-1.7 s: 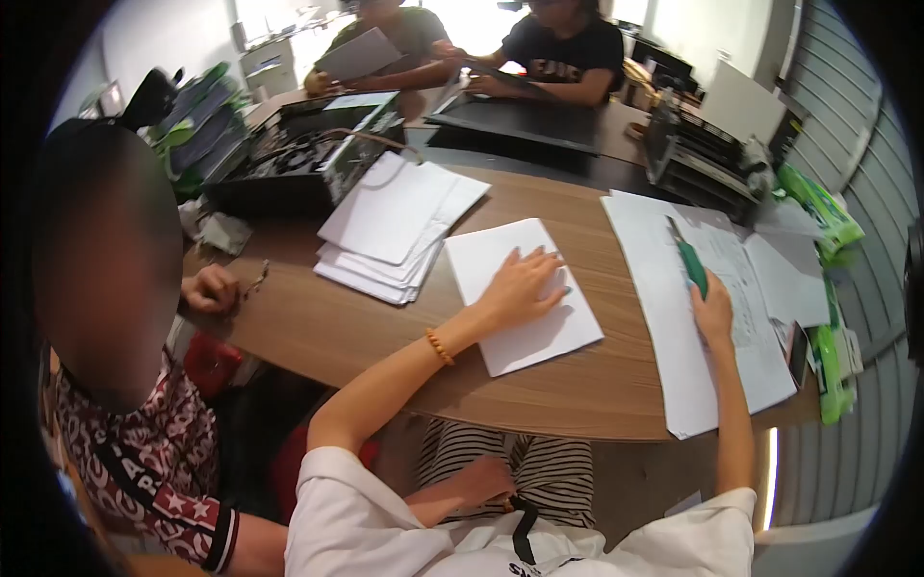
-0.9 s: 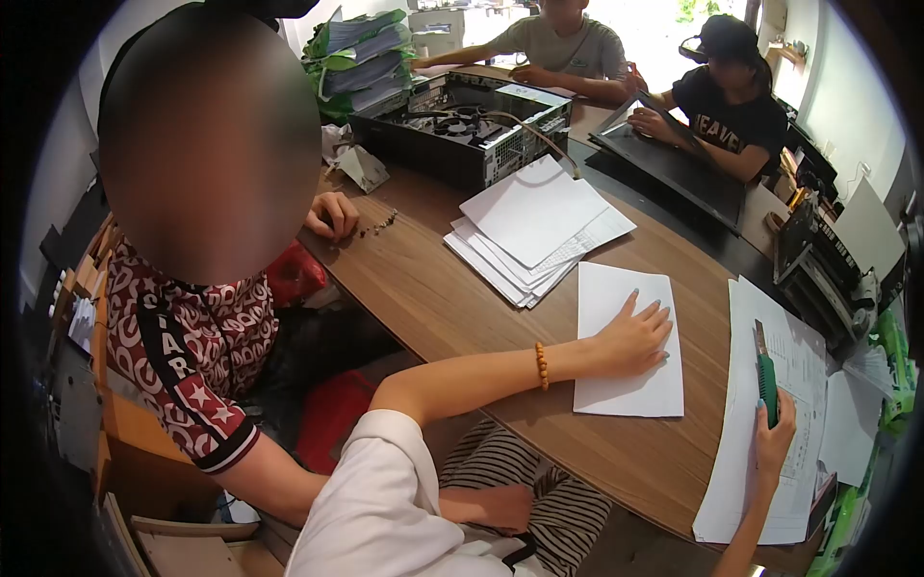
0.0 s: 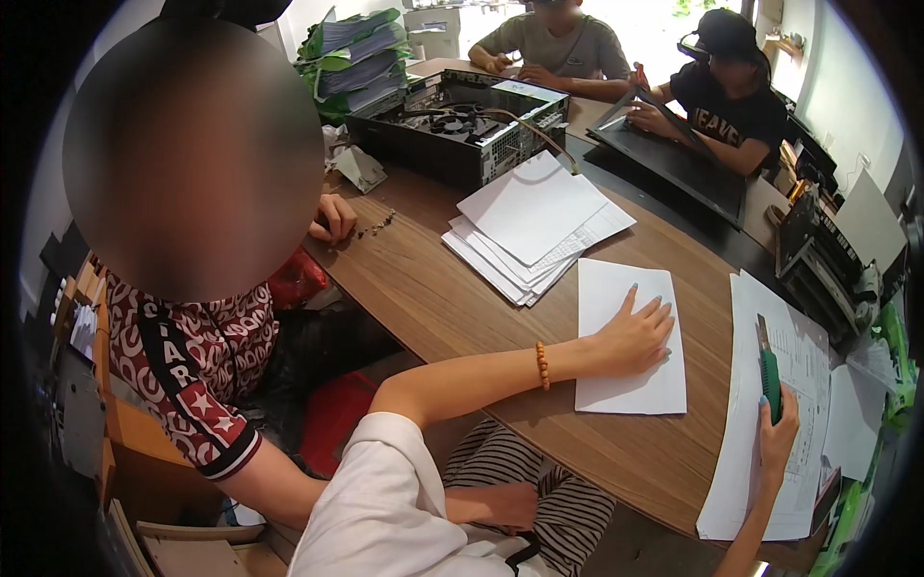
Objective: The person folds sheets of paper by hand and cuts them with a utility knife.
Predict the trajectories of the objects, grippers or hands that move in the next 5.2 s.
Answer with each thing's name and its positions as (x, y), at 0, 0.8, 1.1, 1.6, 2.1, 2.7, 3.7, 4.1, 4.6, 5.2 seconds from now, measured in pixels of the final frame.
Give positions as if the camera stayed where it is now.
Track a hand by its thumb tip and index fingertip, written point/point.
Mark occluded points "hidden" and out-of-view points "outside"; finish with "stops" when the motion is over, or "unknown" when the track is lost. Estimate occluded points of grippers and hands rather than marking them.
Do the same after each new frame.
green utility knife: (770, 374) (714, 478) (703, 479) (701, 462) (705, 449) (715, 439) (720, 408) (718, 377) (709, 330) (721, 295)
left hand: (662, 353)/(667, 320) (670, 375)/(675, 319) (667, 390)/(675, 319) (659, 396)/(665, 319) unknown
right hand: (769, 405)/(782, 385) (715, 512)/(733, 492) (703, 516)/(723, 494) (699, 499)/(721, 477) (705, 487)/(726, 462) (719, 475)/(738, 449) (720, 441)/(736, 417) (721, 407)/(735, 383) (715, 359)/(725, 338) (723, 316)/(733, 304)

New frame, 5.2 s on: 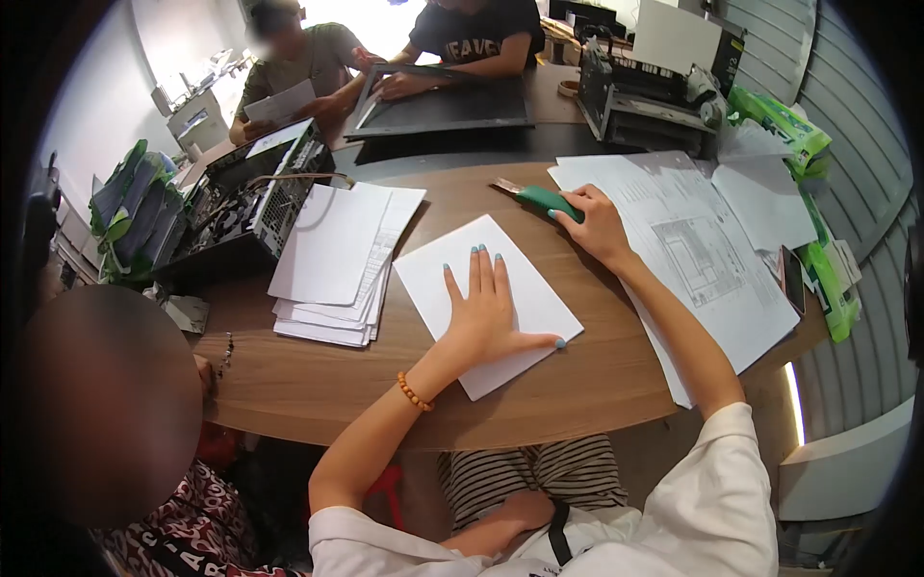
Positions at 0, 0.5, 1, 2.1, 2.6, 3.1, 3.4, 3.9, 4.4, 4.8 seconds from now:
green utility knife: (540, 199) (564, 208) stops
folded white paper: (487, 304) (487, 304) (487, 300) (502, 194) (356, 225) (336, 246) stops
large sheet with printed floor plan: (684, 260) (684, 260) (684, 260) (684, 260) (684, 260) (684, 260) (684, 260) (684, 260) (698, 283) (603, 302)
right hand: (557, 214)/(561, 197) (548, 236)/(545, 245) (515, 254)/(522, 256) (558, 172)/(552, 172) (400, 203)/(397, 205) (380, 239)/(376, 220) (478, 256)/(464, 229) (716, 426)/(726, 379) (809, 342)/(813, 325) (619, 454)/(610, 434)

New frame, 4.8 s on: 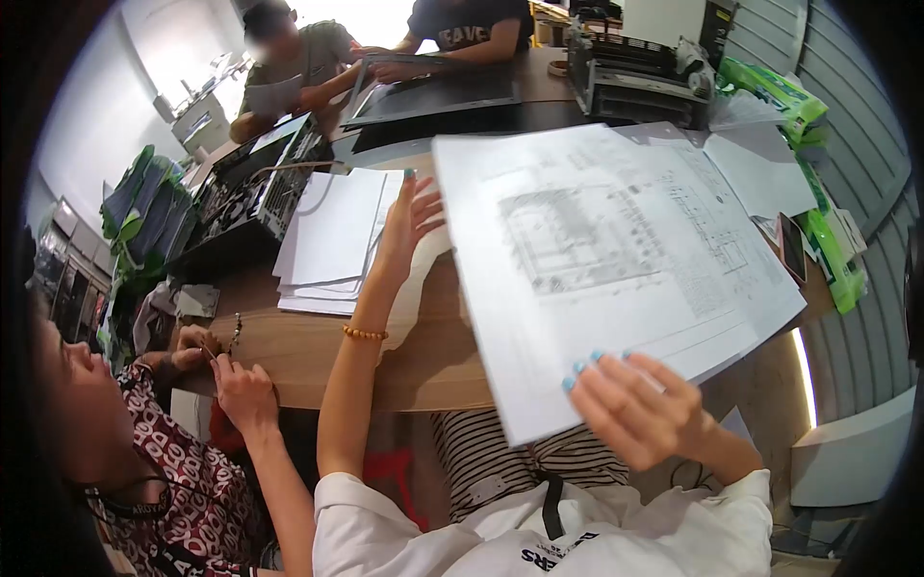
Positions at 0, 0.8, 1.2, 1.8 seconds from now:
large sheet with printed floor plan: (580, 260) (534, 345) (537, 309) (521, 285)
left hand: (405, 175)/(431, 180) (499, 239)/(510, 223) (443, 230)/(470, 271) (435, 237)/(421, 220)
right hand: (594, 407)/(583, 386) (607, 487)/(585, 469) (490, 285)/(486, 283) (570, 300)/(544, 264)

